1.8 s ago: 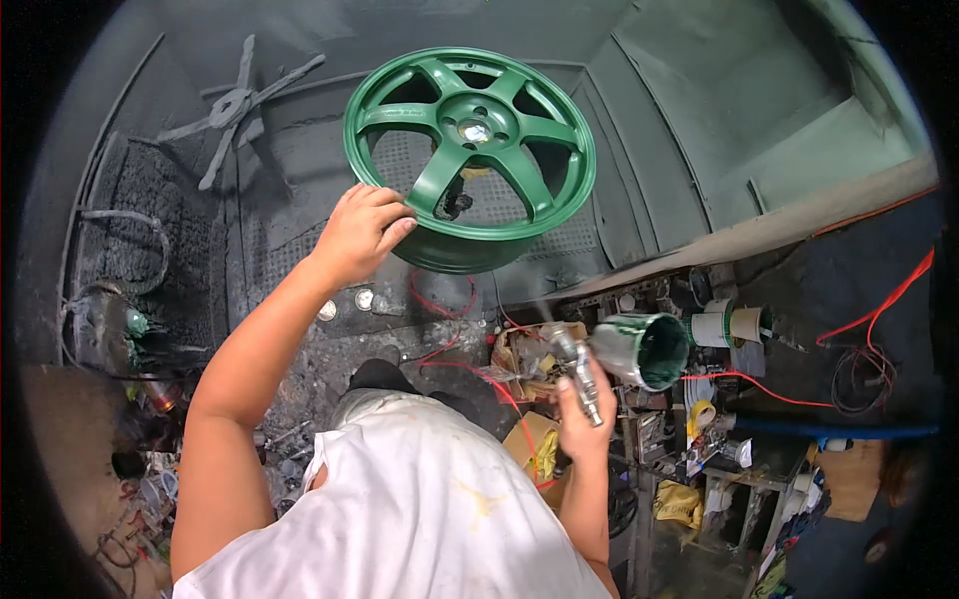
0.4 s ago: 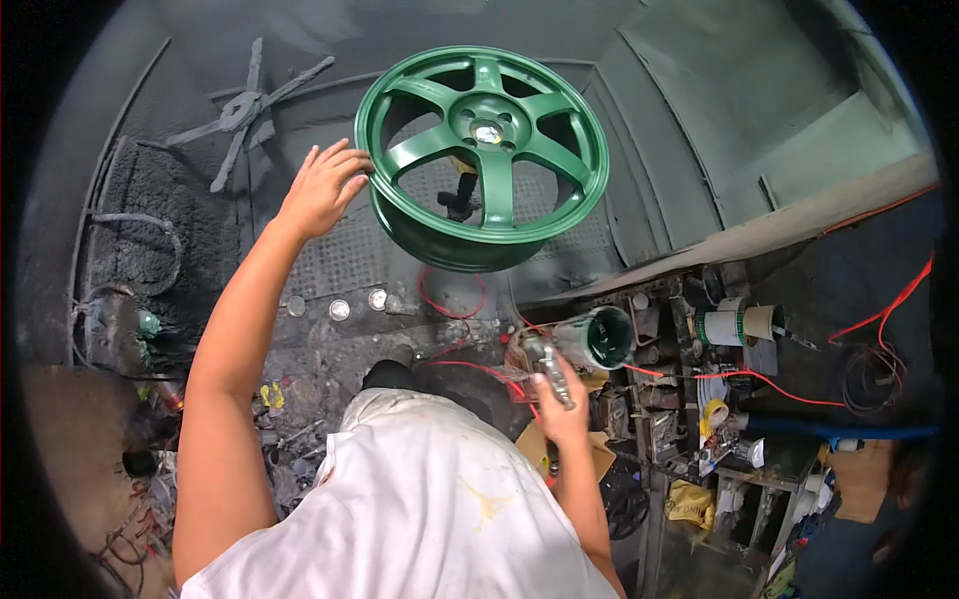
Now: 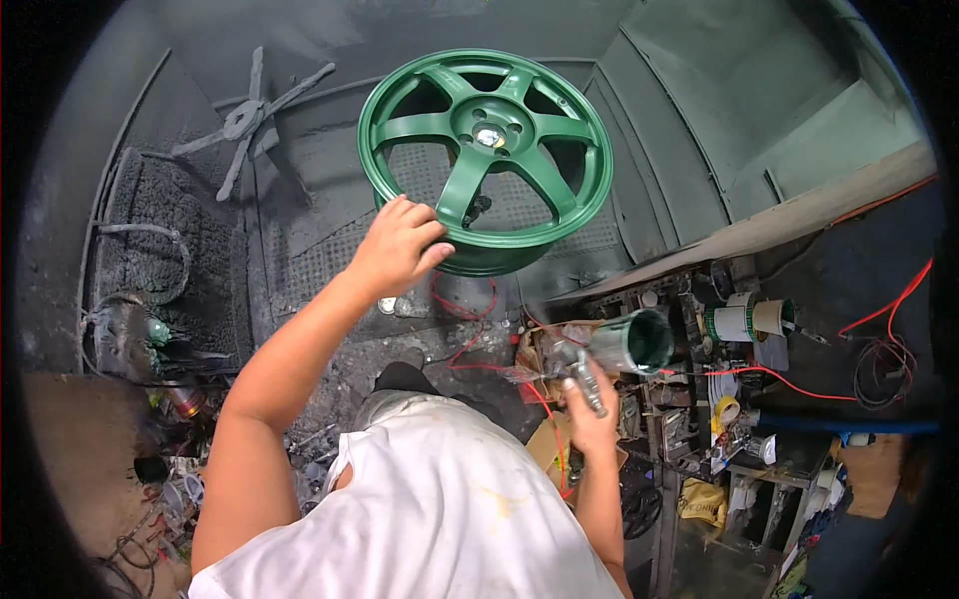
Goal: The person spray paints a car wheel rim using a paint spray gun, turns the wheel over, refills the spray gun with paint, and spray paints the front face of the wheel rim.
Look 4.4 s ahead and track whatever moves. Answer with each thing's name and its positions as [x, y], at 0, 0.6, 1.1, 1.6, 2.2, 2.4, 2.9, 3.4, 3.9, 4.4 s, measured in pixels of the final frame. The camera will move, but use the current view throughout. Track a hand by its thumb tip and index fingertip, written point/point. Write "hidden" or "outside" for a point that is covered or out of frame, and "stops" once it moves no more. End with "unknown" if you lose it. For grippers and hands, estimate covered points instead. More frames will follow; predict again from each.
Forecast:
metal paint spray gun with cup: [599, 356] [626, 358] [649, 366] [612, 381] [568, 372] [629, 367] [568, 394] [648, 405] [538, 404] [537, 409]
left hand: [447, 250]/[437, 234] [428, 235]/[421, 223] [403, 221]/[400, 214] [368, 178]/[364, 176] [427, 242]/[423, 231] [419, 240]/[418, 230] [382, 216]/[385, 211] [356, 204]/[360, 186] [515, 389]/[508, 399] [514, 404]/[509, 416]
right hand: [567, 384]/[580, 356] [586, 379]/[602, 349] [606, 381]/[626, 351] [571, 409]/[588, 370] [534, 399]/[546, 366] [590, 383]/[607, 358] [536, 426]/[539, 389] [616, 419]/[636, 391] [521, 433]/[531, 404] [520, 435]/[525, 413]

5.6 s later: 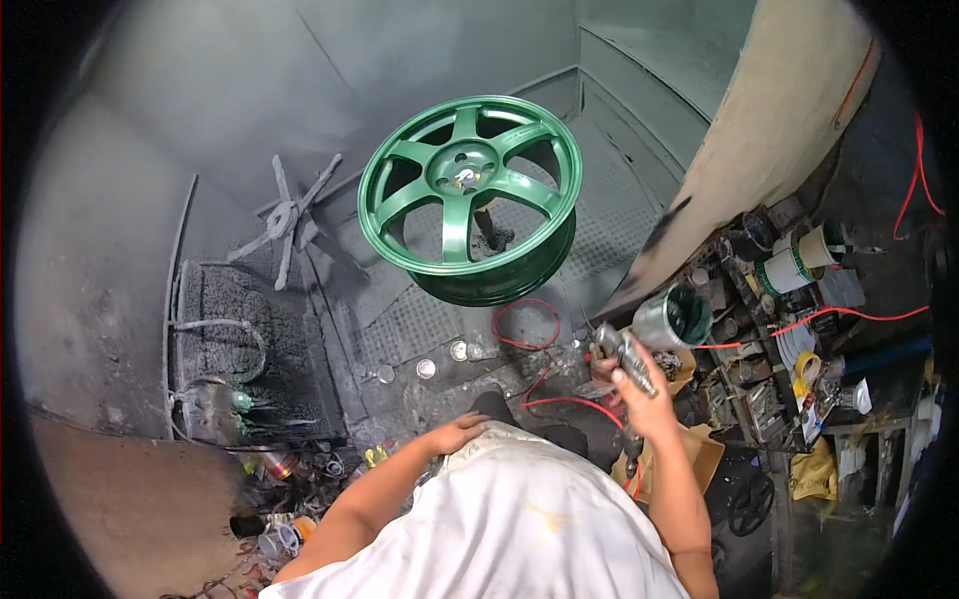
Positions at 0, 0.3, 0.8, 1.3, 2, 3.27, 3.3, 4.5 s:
metal paint spray gun with cup: [644, 338] [672, 274] [553, 189] [524, 128] [567, 120] [571, 117] [574, 119] [635, 208]
left hand: [486, 429]/[488, 416] [466, 417]/[468, 433] [405, 294]/[426, 300] [399, 242]/[410, 246] [415, 282]/[424, 284] [480, 326]/[486, 321] [483, 332]/[489, 328] [451, 311]/[452, 305]
right hand: [614, 373]/[624, 336] [630, 311]/[641, 269] [516, 244]/[547, 215] [484, 160]/[526, 155] [535, 158]/[571, 147] [538, 176]/[568, 152] [545, 170]/[577, 147] [604, 244]/[653, 225]

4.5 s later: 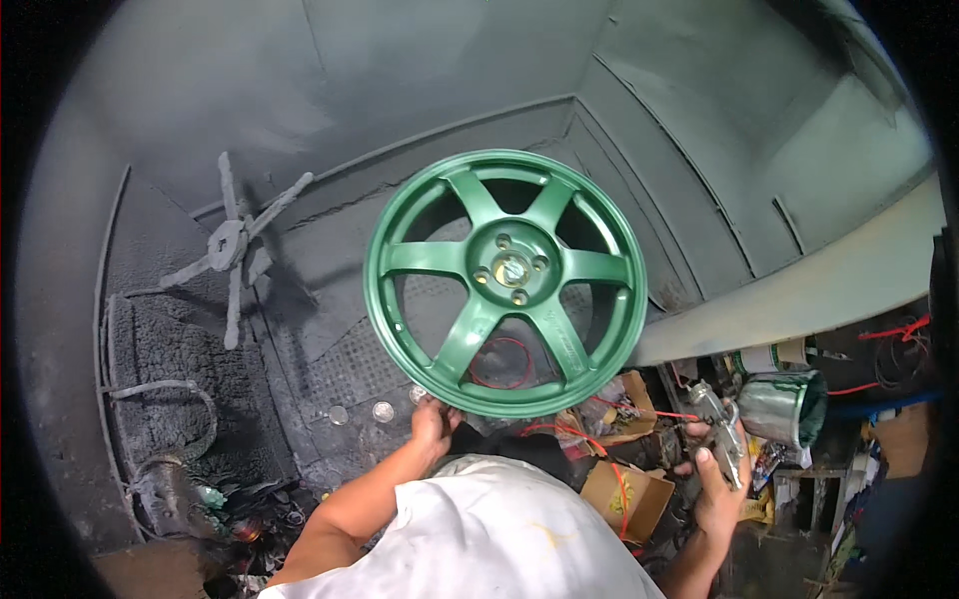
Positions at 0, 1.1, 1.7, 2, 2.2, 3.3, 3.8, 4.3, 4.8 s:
metal paint spray gun with cup: [742, 419] [557, 484] [453, 577] outside outside [159, 489] [138, 498] stops
left hand: [446, 398]/[446, 391] [461, 546]/[463, 551] outside outside outside outside outside outside outside
right hand: [708, 446]/[729, 404] [558, 496]/[559, 482] [481, 548]/[475, 541] [371, 580]/[358, 569] [281, 568]/[270, 557] [165, 484]/[165, 461] [380, 510]/[375, 498] [514, 549]/[520, 531] [474, 528]/[483, 507]

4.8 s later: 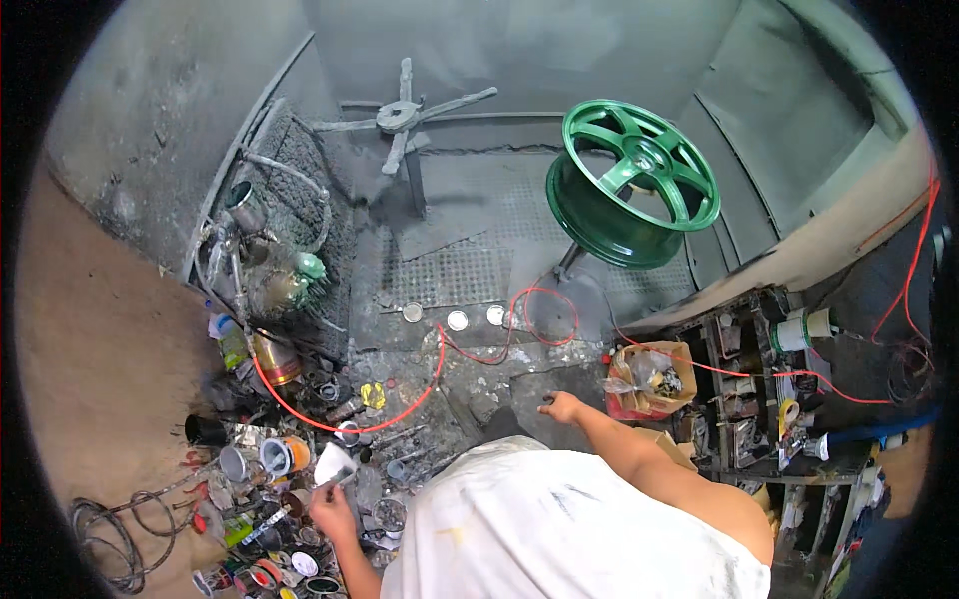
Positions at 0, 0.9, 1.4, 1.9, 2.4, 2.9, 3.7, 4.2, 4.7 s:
white paper paint strainer: [333, 464] [223, 168] [230, 185] stops
white cup of green paint: [818, 323] [818, 323] [818, 323] [818, 323] [818, 323] [820, 318] [728, 350] [558, 414] [482, 414]
paint-stained stirring stick: [854, 335] [854, 335] [854, 335] [854, 335] [854, 335] [854, 325] [797, 329] [636, 380] [487, 394]
left hand: [337, 490]/[333, 487] [217, 185]/[212, 183] [447, 411]/[444, 399] [464, 477]/[460, 472] [523, 418]/[517, 416] [612, 433]/[602, 429] [702, 400]/[693, 357] [584, 428]/[540, 403] [509, 411]/[453, 407]
right hand: [536, 412]/[545, 399] [577, 362]/[578, 358] [591, 443]/[596, 444] [612, 468]/[620, 462] [759, 373]/[772, 374] [810, 316]/[836, 320] [724, 371]/[753, 329] [589, 414]/[598, 353] [490, 389]/[479, 385]

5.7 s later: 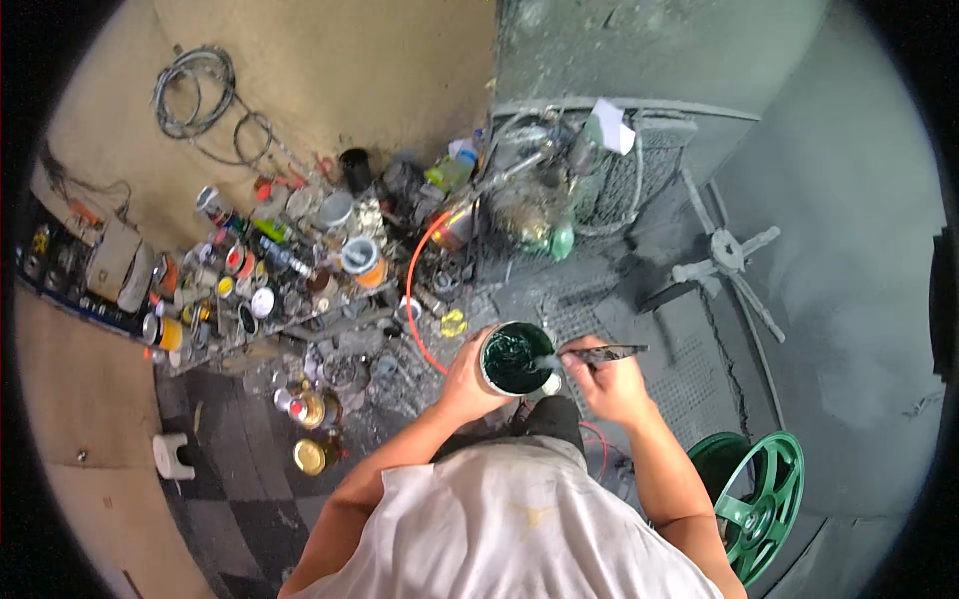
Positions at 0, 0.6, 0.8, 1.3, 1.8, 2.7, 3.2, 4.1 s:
white cup of green paint: [517, 359] [546, 179] [548, 150] [553, 102] [566, 94] [545, 169] [564, 402] outside
paint-stained stirring stick: [590, 355] [689, 147] [704, 145] [674, 120] [679, 115] [706, 177] [638, 436] outside
left hand: [526, 384]/[508, 331] [567, 218]/[519, 148] [574, 184]/[522, 120] [561, 132]/[531, 67] [562, 124]/[554, 58] [566, 203]/[539, 152] [559, 439]/[570, 376] outside
right hand: [569, 360]/[567, 352] [703, 152]/[689, 157] [724, 157]/[713, 159] [639, 142]/[640, 134] [642, 136]/[643, 129] [714, 191]/[704, 191] [579, 433]/[605, 418] outside

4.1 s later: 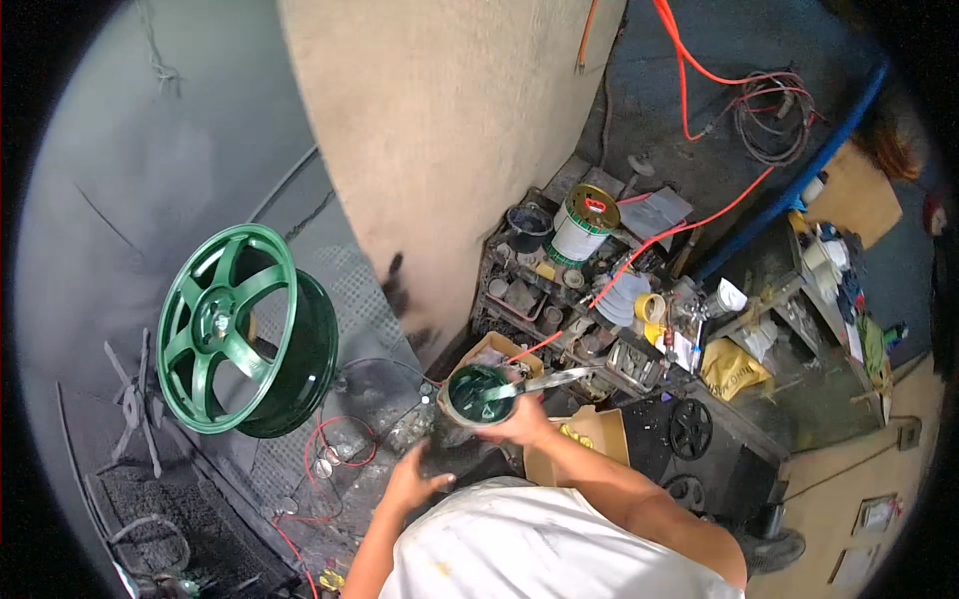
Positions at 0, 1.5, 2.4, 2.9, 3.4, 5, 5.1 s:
metal paint spray gun with cup: [149, 596] [149, 596] [149, 596] [152, 588] [161, 556] [229, 399] [217, 391]
white paper paint strainer: hidden hidden hidden [127, 570] [128, 537] [190, 325] [173, 318]
white cup of green paint: [477, 395] [599, 198] [599, 198] [599, 198] [599, 198] [599, 198] hidden
left hand: [453, 482]/[424, 439] [449, 559]/[444, 559] outside outside [219, 586]/[221, 594] [326, 477]/[336, 476] [321, 460]/[328, 458]
right hand: [477, 430]/[489, 378] [528, 330]/[538, 323] [393, 515]/[400, 501] [334, 522]/[325, 503] [205, 571]/[192, 544] [279, 446]/[287, 393] [272, 447]/[291, 390]

